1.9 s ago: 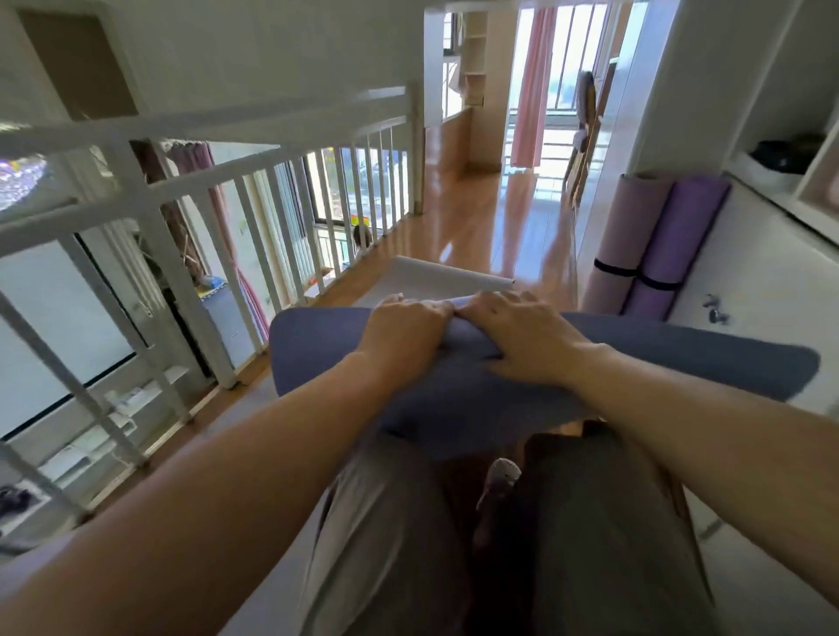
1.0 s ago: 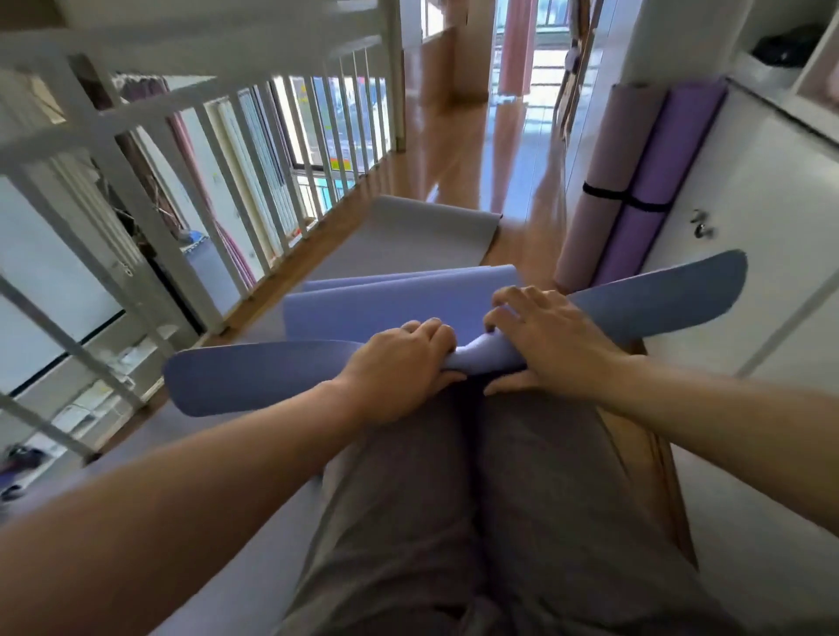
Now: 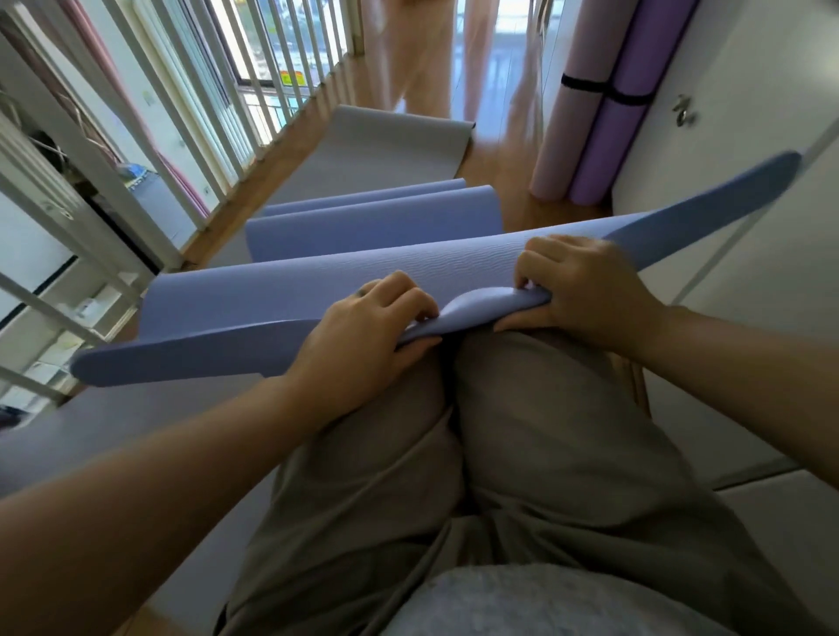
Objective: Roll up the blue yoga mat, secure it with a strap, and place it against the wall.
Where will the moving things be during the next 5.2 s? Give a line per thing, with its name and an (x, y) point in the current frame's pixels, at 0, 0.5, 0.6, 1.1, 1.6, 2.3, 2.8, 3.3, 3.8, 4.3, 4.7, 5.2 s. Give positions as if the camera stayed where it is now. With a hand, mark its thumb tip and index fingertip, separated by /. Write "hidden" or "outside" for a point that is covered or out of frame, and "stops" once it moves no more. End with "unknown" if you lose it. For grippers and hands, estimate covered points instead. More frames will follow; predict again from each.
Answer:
blue yoga mat: (459, 288) (448, 292) (447, 286) (447, 254) (439, 257) (451, 253) (448, 213) (449, 284) (435, 259) (435, 256) (440, 260) (429, 173)
left hand: (441, 333)/(430, 311) (408, 329)/(390, 323) (412, 322)/(391, 323) (421, 277)/(413, 290) (421, 291)/(403, 271) (419, 277)/(399, 287) (416, 220)/(392, 218) (411, 321)/(393, 332) (398, 268)/(394, 263) (407, 294)/(390, 293) (402, 275)/(388, 269) (346, 179)/(337, 142)
right hand: (489, 310)/(528, 279) (479, 328)/(527, 319) (480, 323)/(528, 319) (491, 268)/(532, 282) (479, 243)/(514, 262) (509, 280)/(524, 268) (514, 200)/(533, 211) (524, 291)/(537, 304) (503, 259)/(528, 264) (506, 250)/(525, 269) (513, 263)/(529, 259) (502, 139)/(530, 133)

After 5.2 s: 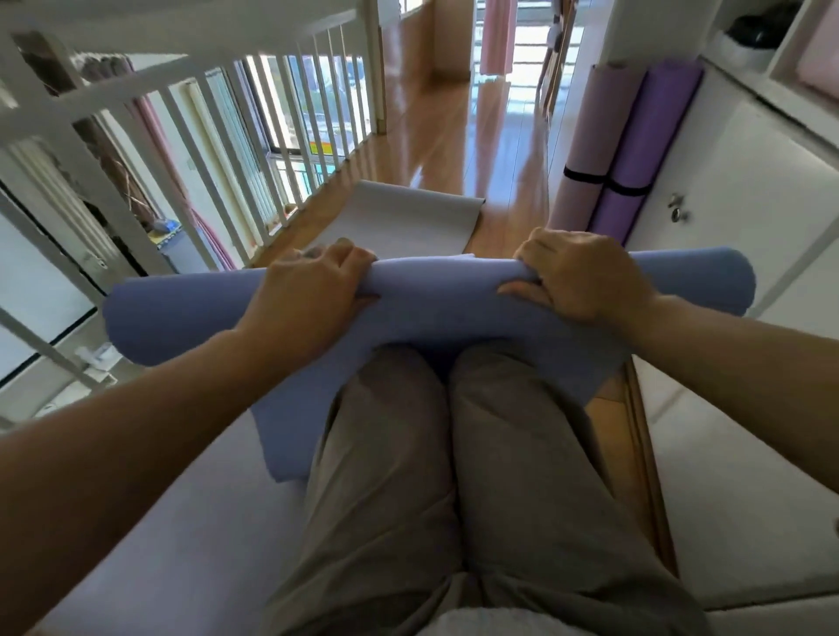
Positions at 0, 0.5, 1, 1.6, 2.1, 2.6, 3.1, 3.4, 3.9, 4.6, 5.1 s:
blue yoga mat: (435, 295) (434, 408) (428, 377) (443, 376) (437, 363) (445, 335) (452, 429) (447, 416) (449, 395) (455, 375) (459, 366)
left hand: (361, 296)/(356, 266) (396, 473)/(380, 441) (400, 397)/(397, 392) (411, 396)/(414, 383) (426, 396)/(401, 376) (401, 368)/(403, 325) (376, 541)/(391, 472) (436, 435)/(424, 418) (439, 431)/(437, 400) (438, 409)/(445, 359) (430, 397)/(448, 342)
right hand: (500, 277)/(527, 260) (514, 438)/(533, 425) (490, 373)/(528, 383) (496, 416)/(516, 374) (491, 394)/(501, 352) (485, 354)/(497, 312) (509, 496)/(520, 444) (500, 454)/(511, 409) (478, 395)/(473, 331) (475, 415)/(477, 374) (473, 396)/(474, 361)

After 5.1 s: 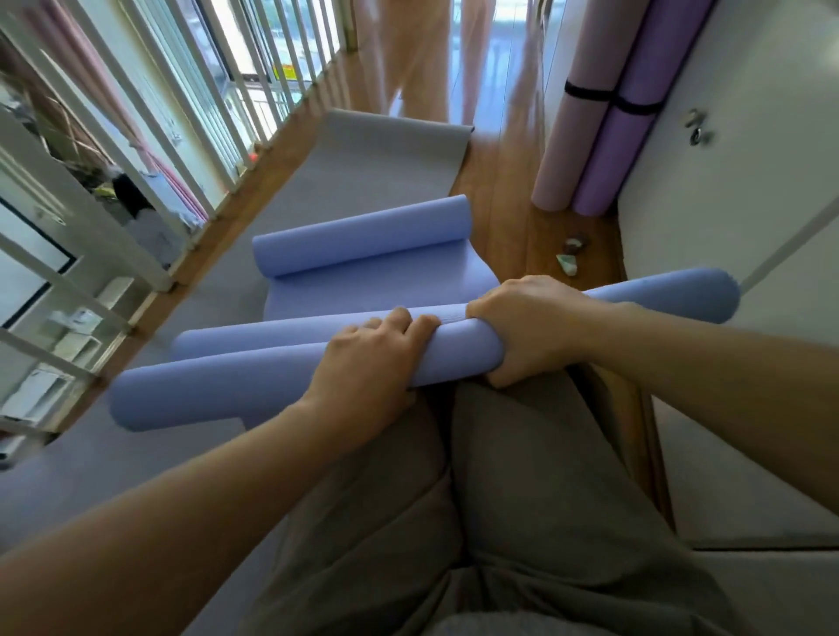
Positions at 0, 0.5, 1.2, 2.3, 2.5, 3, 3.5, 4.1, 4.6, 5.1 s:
blue yoga mat: (452, 338) (454, 320) (458, 396) (451, 346) (452, 311) (467, 409) (451, 379) (444, 354) (467, 395) (467, 412)
left hand: (420, 377)/(438, 311) (404, 365)/(436, 273) (427, 452)/(443, 372) (413, 386)/(424, 322) (427, 327)/(434, 259) (438, 463)/(455, 376) (426, 424)/(436, 346) (430, 378)/(446, 298) (443, 459)/(462, 366) (448, 466)/(461, 366)
right hand: (470, 374)/(470, 331) (494, 382)/(507, 319) (488, 451)/(479, 391) (455, 379)/(453, 321) (455, 349)/(457, 288) (494, 481)/(470, 374) (475, 434)/(451, 352) (464, 400)/(453, 312) (484, 447)/(464, 370) (486, 476)/(467, 406)

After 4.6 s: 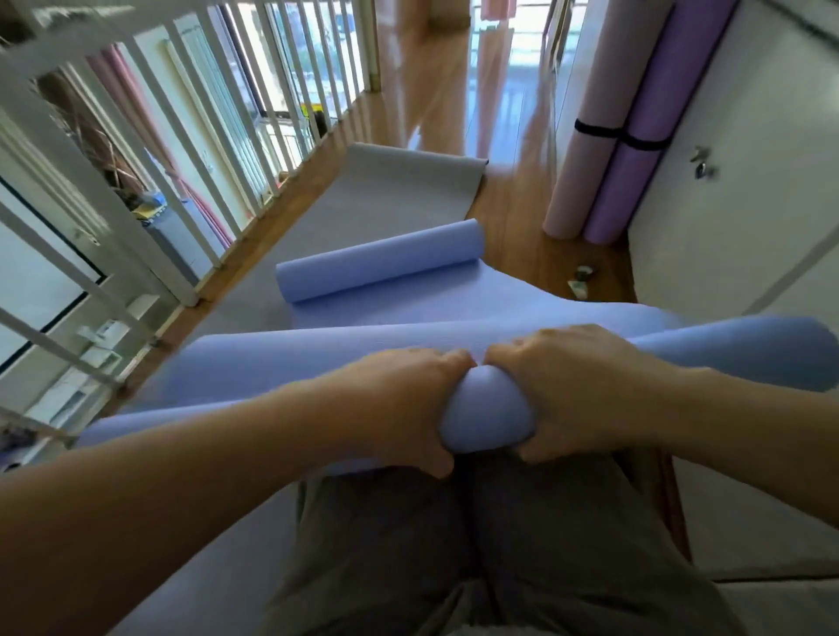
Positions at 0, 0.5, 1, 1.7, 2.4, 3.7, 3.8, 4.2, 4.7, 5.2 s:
blue yoga mat: (478, 396) (478, 414) (474, 384) (462, 358) (465, 439) (454, 379) (462, 409) (468, 450) (451, 412) (445, 387)
left hand: (455, 455)/(475, 370) (460, 463)/(473, 370) (455, 429)/(463, 342) (448, 379)/(458, 299) (438, 497)/(459, 397) (446, 410)/(451, 315) (447, 451)/(458, 344) (445, 518)/(460, 412) (444, 465)/(452, 368) (445, 424)/(451, 342)
right hand: (494, 444)/(477, 373) (496, 474)/(479, 410) (486, 429)/(470, 359) (465, 387)/(452, 318) (479, 517)/(457, 385) (460, 410)/(437, 328) (472, 456)/(442, 359) (495, 531)/(469, 410) (470, 473)/(438, 365) (452, 432)/(432, 334)

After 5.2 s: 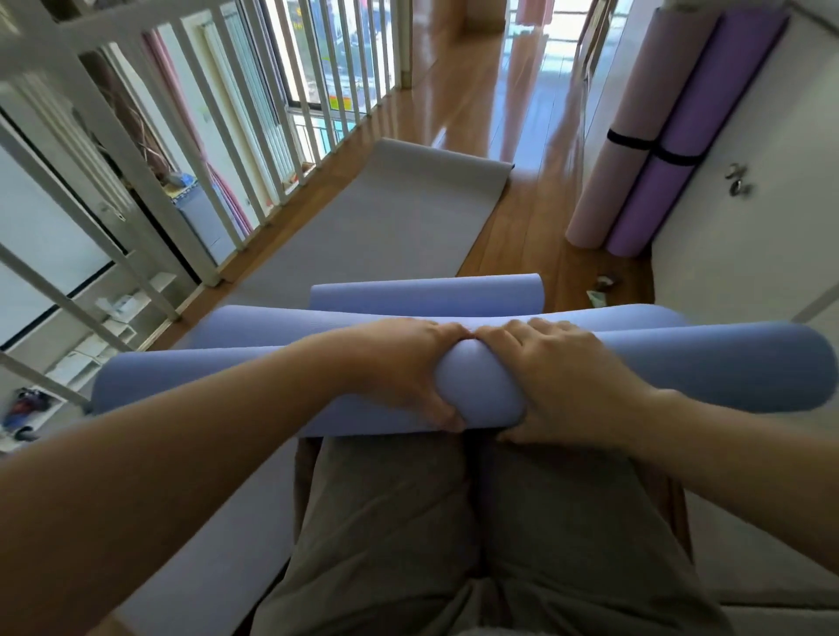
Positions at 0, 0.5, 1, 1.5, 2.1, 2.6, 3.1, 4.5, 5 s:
blue yoga mat: (472, 380) (482, 361) (494, 418) (482, 387) (475, 355) (493, 355) (494, 401) (478, 333) (492, 430)
left hand: (469, 416)/(479, 337) (469, 391)/(483, 293) (481, 472)/(497, 366) (472, 431)/(484, 342) (467, 395)/(474, 314) (479, 398)/(486, 295) (485, 450)/(485, 349) (464, 372)/(464, 287) (482, 494)/(481, 382)
right hand: (477, 424)/(463, 327) (499, 410)/(473, 328) (503, 489)/(475, 365) (486, 436)/(469, 331) (491, 393)/(490, 311) (500, 398)/(490, 307) (509, 467)/(479, 374) (498, 383)/(474, 298) (520, 500)/(474, 390)

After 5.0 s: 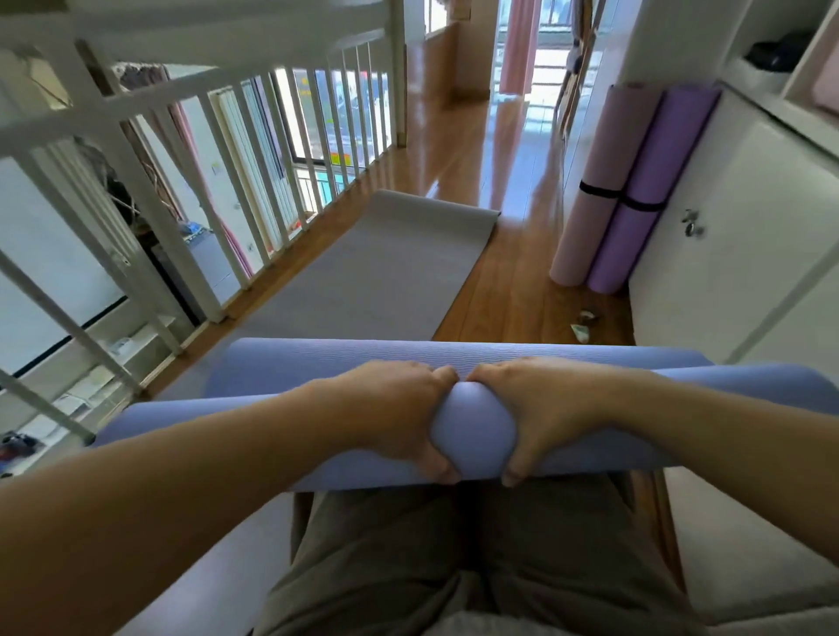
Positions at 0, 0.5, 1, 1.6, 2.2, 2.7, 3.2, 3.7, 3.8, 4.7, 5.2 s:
blue yoga mat: (472, 422) (465, 397) (465, 376) (467, 360) (480, 426) (471, 383) (461, 360) (465, 333) (467, 314) (481, 404) (472, 380)
left hand: (463, 474)/(463, 384) (458, 448)/(460, 350) (461, 414)/(461, 326) (454, 385)/(451, 302) (468, 468)/(469, 370) (467, 417)/(462, 336) (456, 387)/(460, 327) (458, 364)/(452, 277) (462, 345)/(452, 252) (484, 431)/(502, 355) (462, 411)/(465, 349)
right hand: (495, 479)/(457, 391) (484, 443)/(441, 355) (478, 415)/(454, 335) (471, 391)/(458, 314) (480, 471)/(460, 377) (489, 429)/(456, 345) (470, 401)/(453, 320) (479, 367)/(449, 297) (483, 350)/(450, 277) (492, 458)/(461, 359) (484, 436)/(462, 339)

